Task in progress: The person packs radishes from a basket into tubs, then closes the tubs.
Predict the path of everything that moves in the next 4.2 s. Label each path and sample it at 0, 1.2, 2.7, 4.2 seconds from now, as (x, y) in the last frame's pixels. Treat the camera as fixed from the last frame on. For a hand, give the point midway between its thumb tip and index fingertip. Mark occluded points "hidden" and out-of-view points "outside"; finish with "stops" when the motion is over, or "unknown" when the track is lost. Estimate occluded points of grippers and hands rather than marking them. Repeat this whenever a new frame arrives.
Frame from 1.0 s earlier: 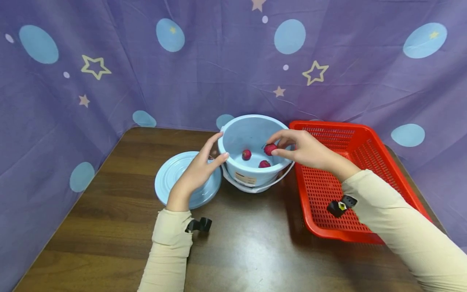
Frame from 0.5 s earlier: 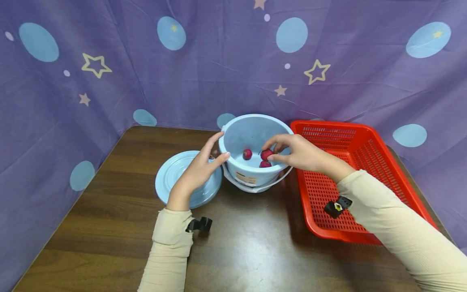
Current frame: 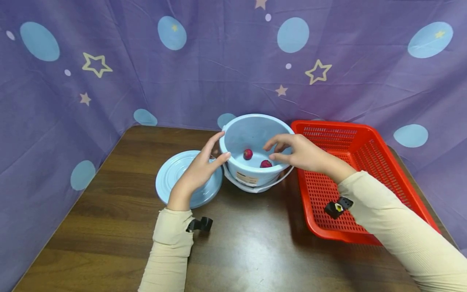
right hand: (262, 155) (298, 138) (295, 150) (301, 142)

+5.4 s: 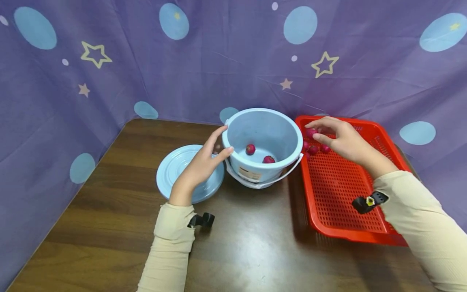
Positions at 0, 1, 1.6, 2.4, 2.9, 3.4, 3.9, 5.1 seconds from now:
red radish: (311, 133) (294, 132) (279, 142) hidden hidden hidden hidden hidden
right hand: (304, 132) (286, 132) (271, 142) (267, 152) (279, 141) (299, 136) (307, 137) (301, 156)

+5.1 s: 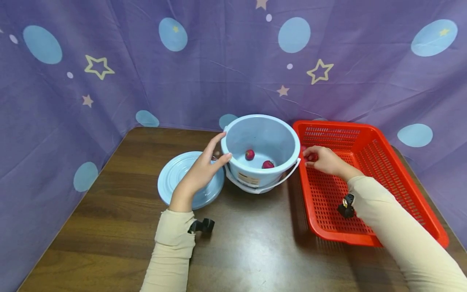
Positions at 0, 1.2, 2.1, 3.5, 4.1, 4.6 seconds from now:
red radish: (312, 157) (308, 157) (316, 143) (277, 146) (271, 152) hidden
right hand: (299, 161) (301, 159) (308, 144) (270, 149) (264, 155) (267, 153)

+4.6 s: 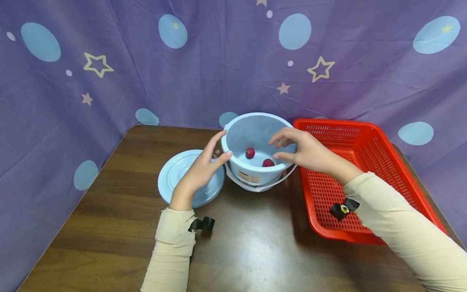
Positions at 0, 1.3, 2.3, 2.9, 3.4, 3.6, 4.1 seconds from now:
right hand: (267, 152) (312, 140) (318, 147) (318, 151) (321, 146) stops

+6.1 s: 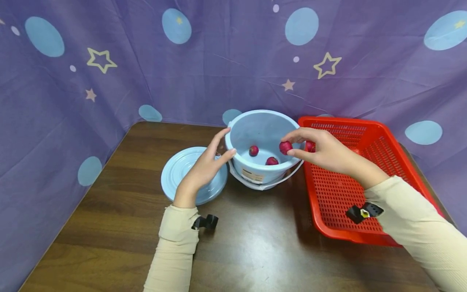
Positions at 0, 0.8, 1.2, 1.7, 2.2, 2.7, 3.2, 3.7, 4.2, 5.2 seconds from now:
red radish: (285, 147) (258, 158) stops
red radish: (317, 150) (317, 150) (317, 150) (317, 150) (317, 150) (315, 149) (316, 149) (318, 147) (321, 144) (321, 141)
right hand: (281, 148) (303, 137) (310, 138) (310, 142) (311, 147) (309, 150) (307, 150) (309, 149) (312, 146) (312, 145)

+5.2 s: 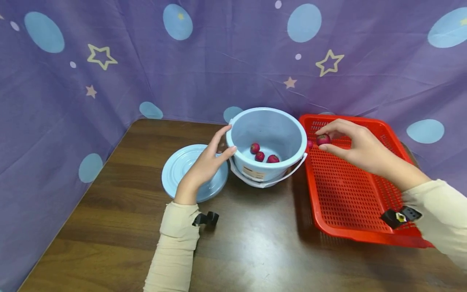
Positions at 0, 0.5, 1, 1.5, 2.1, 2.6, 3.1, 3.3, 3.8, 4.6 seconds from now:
red radish: (323, 140) (293, 146) (280, 148) hidden hidden hidden hidden hidden hidden hidden
red radish: (309, 144) (309, 144) (309, 144) (309, 144) (309, 144) (309, 144) (310, 144) (311, 143) (312, 142) (324, 147)
right hand: (313, 143) (284, 150) (271, 153) (272, 153) (297, 132) (308, 128) (303, 141) (303, 143) (303, 145) (317, 148)

